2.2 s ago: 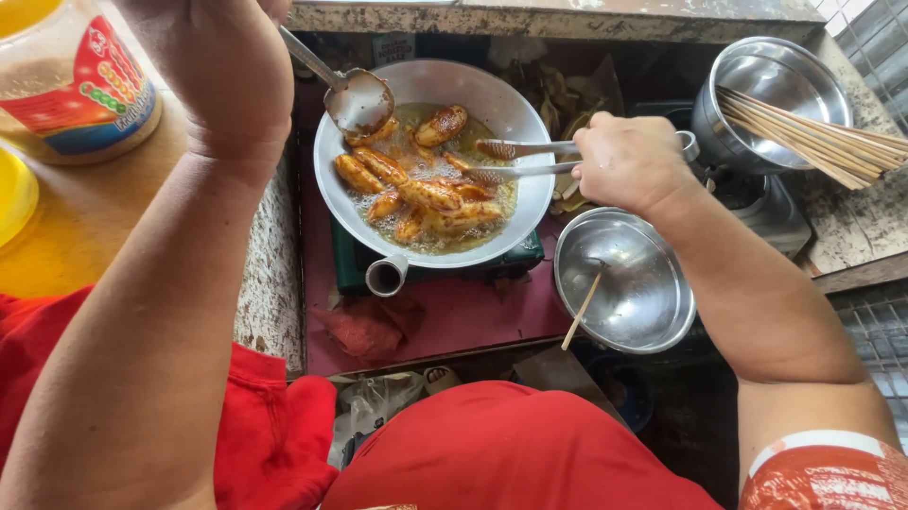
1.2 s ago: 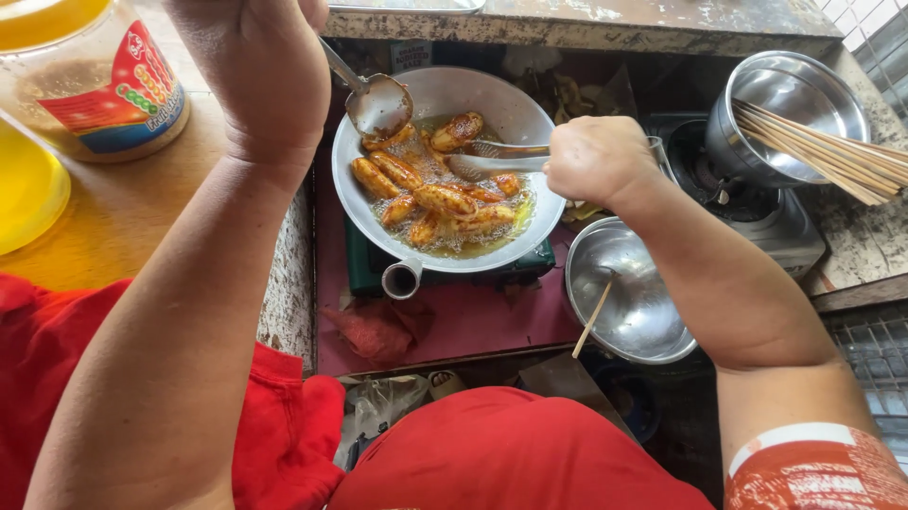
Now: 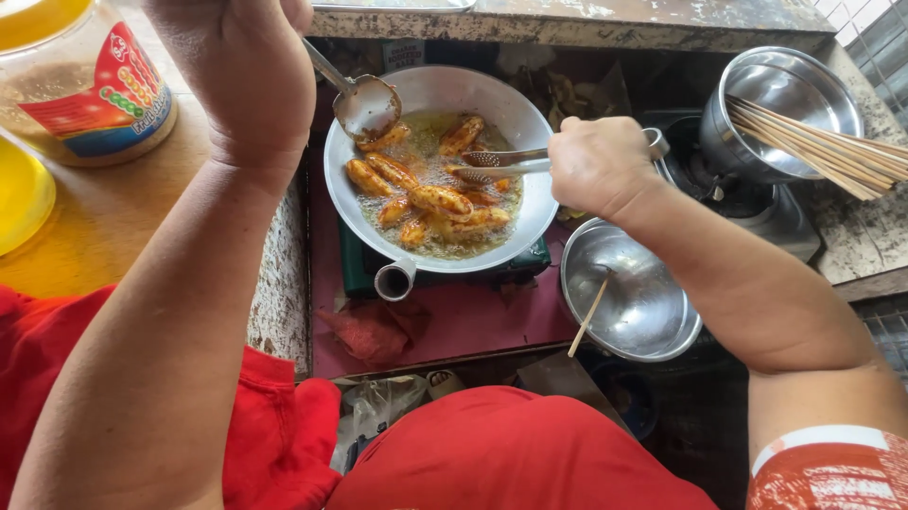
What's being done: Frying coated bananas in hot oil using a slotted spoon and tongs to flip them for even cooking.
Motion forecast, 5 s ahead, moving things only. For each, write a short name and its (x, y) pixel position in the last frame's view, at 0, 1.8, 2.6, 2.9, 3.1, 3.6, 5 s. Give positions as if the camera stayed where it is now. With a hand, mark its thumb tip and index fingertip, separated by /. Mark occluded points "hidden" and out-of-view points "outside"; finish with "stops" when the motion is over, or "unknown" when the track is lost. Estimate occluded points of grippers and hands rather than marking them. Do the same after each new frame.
long metal spoon: hidden hidden (372, 98) (387, 87) (387, 104) (350, 143) (341, 133)
metal tongs: (536, 160) (581, 171) (525, 169) (556, 163) (591, 196) (549, 210) (527, 185)
coated banana: (440, 200) (440, 200) (440, 200) (440, 200) (440, 200) (440, 200) (461, 200)
coated banana: (478, 222) (478, 222) (478, 222) (478, 222) (478, 222) (477, 219) (496, 217)
coated banana: (490, 178) (491, 174) (472, 160) stops
right hand: (570, 166)/(571, 169) (618, 182)/(611, 154) (556, 181)/(554, 176) (590, 180)/(589, 164) (623, 205)/(624, 194) (587, 207)/(584, 205) (560, 194)/(555, 183)

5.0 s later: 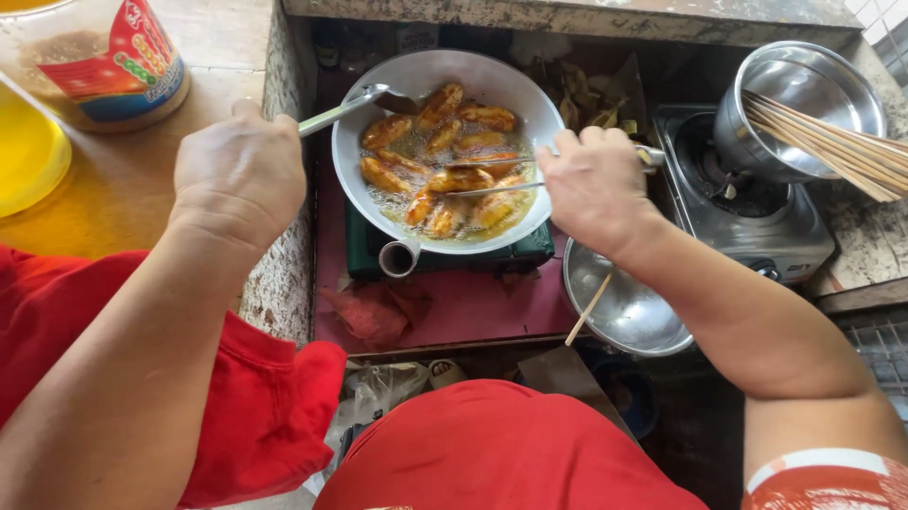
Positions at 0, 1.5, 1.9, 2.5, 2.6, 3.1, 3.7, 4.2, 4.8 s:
long metal spoon: (345, 111) (355, 130) (334, 123) (325, 111) (322, 106) (338, 114) (332, 109) (332, 110) (336, 103)
metal tongs: (528, 171) (588, 124) (566, 106) (468, 99) (473, 103) (494, 126) (489, 104) (489, 138) (575, 178)
coated banana: (440, 106) (440, 106) (440, 106) (404, 123) (404, 125) (418, 156) (406, 140) (410, 121) (407, 126)
coated banana: (460, 181) (469, 163) stops
left hand: (271, 152)/(276, 150) (268, 189)/(282, 188) (260, 183)/(272, 184) (258, 175)/(270, 175) (255, 172)/(267, 172) (262, 180)/(277, 178) (260, 175)/(274, 172) (263, 160)/(274, 173) (265, 161)/(274, 167)
right hand: (560, 181)/(556, 169) (610, 139)/(623, 136) (576, 121)/(595, 108) (493, 89)/(500, 91) (506, 90)/(509, 96) (524, 122)/(528, 112) (521, 97)/(523, 91) (505, 152)/(519, 147) (596, 192)/(619, 185)

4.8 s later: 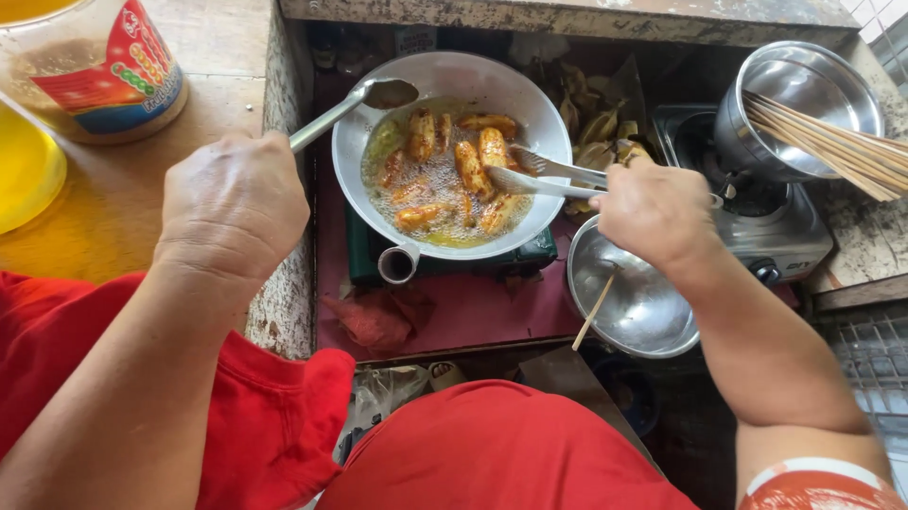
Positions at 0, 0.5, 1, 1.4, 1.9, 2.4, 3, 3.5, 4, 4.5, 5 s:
long metal spoon: (338, 112) (335, 115) (336, 115) (336, 113) (332, 111) (331, 104) (327, 94) (330, 102) (320, 107) stops
metal tongs: (579, 181) (533, 155) (564, 191) (577, 180) (576, 198) (516, 105) (587, 111) (602, 138) (537, 115) (532, 150) (527, 116)
coated banana: (499, 211) (499, 211) (486, 204) (499, 193) stops
coated banana: (494, 150) (494, 150) (494, 150) (494, 150) (494, 150) (451, 140) (474, 122) (525, 169) stops
coated banana: (488, 123) (488, 123) (488, 123) (488, 123) (488, 123) (488, 123) (488, 123) (488, 123) (459, 109) (432, 122) (432, 122)
left hand: (266, 173)/(275, 178) (256, 184)/(267, 178) (252, 181)/(262, 171) (250, 181)/(259, 169) (245, 178)/(249, 162) (241, 171)/(247, 153) (241, 164)/(243, 150) (241, 165)/(245, 150) (240, 170)/(247, 155) (243, 173)/(250, 155) (244, 169)/(253, 144)
right hand: (601, 196)/(623, 188) (551, 175)/(561, 150) (601, 183)/(594, 183) (609, 179)/(612, 183) (595, 206)/(615, 192) (551, 87)/(545, 99) (619, 114)/(619, 103) (630, 141)/(639, 150) (562, 119)/(565, 124) (551, 156)/(569, 141) (547, 114)/(567, 129)

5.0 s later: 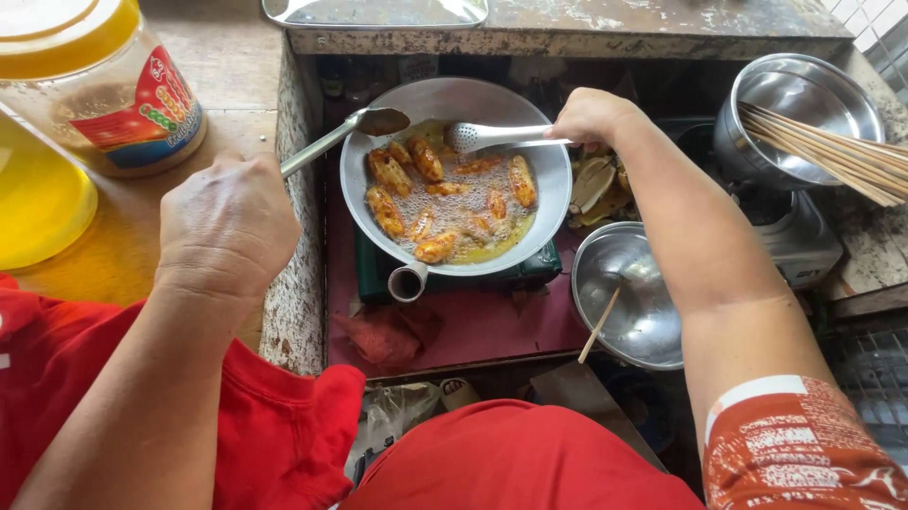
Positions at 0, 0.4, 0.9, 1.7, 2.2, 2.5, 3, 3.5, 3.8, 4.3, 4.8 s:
long metal spoon: (331, 139) (331, 137) (329, 133) (328, 132) (332, 140) (339, 136) (340, 136) (332, 127) (326, 125) (325, 123) (328, 117)
metal tongs: (525, 136) (517, 139) (527, 138) (497, 169) (505, 163) (561, 171) (576, 182) (529, 159) (453, 148) (433, 163) (516, 165)
right hand: (544, 133)/(564, 147) (545, 139)/(546, 139) (539, 146)/(553, 134) (526, 170)/(529, 170) (528, 171)/(533, 162) (591, 186)/(590, 167) (602, 188)/(607, 167) (544, 171)/(563, 157) (465, 154)/(483, 152) (460, 162)/(467, 161) (542, 174)/(548, 159)

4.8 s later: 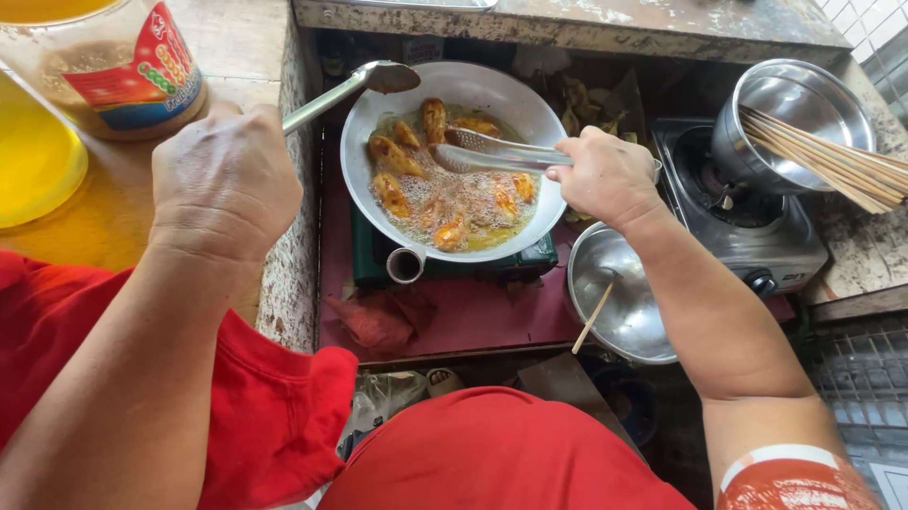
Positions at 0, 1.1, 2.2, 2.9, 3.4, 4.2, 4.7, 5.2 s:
long metal spoon: (338, 93) (345, 99) (349, 104) (355, 109) (353, 111) (349, 109) (348, 116) (355, 111)
metal tongs: (522, 156) (536, 175) (518, 210) (580, 153) (565, 190) (574, 167) (533, 137) (566, 124)
coated banana: (393, 156) (441, 181) hidden hidden hidden hidden hidden hidden
coated banana: (450, 234) (450, 234) (428, 202) stops
left hand: (261, 158)/(267, 141) (267, 162)/(274, 146) (262, 172)/(269, 151) (265, 173)/(270, 155) stops
right hand: (548, 166)/(554, 152) (585, 170)/(562, 160) (561, 211)/(541, 192) (598, 172)/(617, 161) (581, 212)/(599, 190) (593, 174)/(613, 173) (561, 147)/(561, 136) (618, 108)/(605, 113)

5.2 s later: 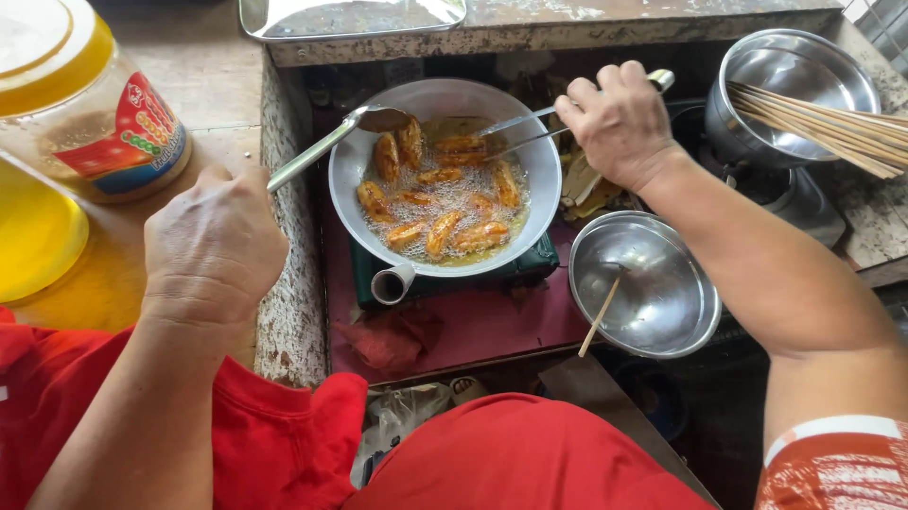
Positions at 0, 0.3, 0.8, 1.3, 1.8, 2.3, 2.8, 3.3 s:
long metal spoon: (326, 143) (321, 141) (323, 141) (323, 137) (319, 141) (318, 136) (313, 140) (306, 134)
metal tongs: (542, 125) (584, 145) (549, 159) (575, 148) (575, 151) (490, 157) (509, 111) (481, 114)
coated banana: (505, 184) (505, 184) (474, 167) (502, 160) (497, 172) stops
coated banana: (410, 142) (410, 142) (410, 142) (410, 142) (410, 142) (410, 142) (410, 142) (381, 152)
left hand: (248, 213)/(256, 199) (244, 210)/(253, 196) (245, 207)/(253, 191) (241, 209)/(251, 193) (240, 212)/(251, 196) (240, 209)/(249, 191) (243, 211)/(250, 194) (238, 195)/(248, 178)
right hand: (592, 102)/(580, 109) (626, 115)/(624, 128) (577, 163)/(581, 148) (598, 151)/(619, 161) (594, 157)/(623, 160) (528, 154)/(519, 146) (531, 115)/(555, 120) (510, 113)/(512, 101)

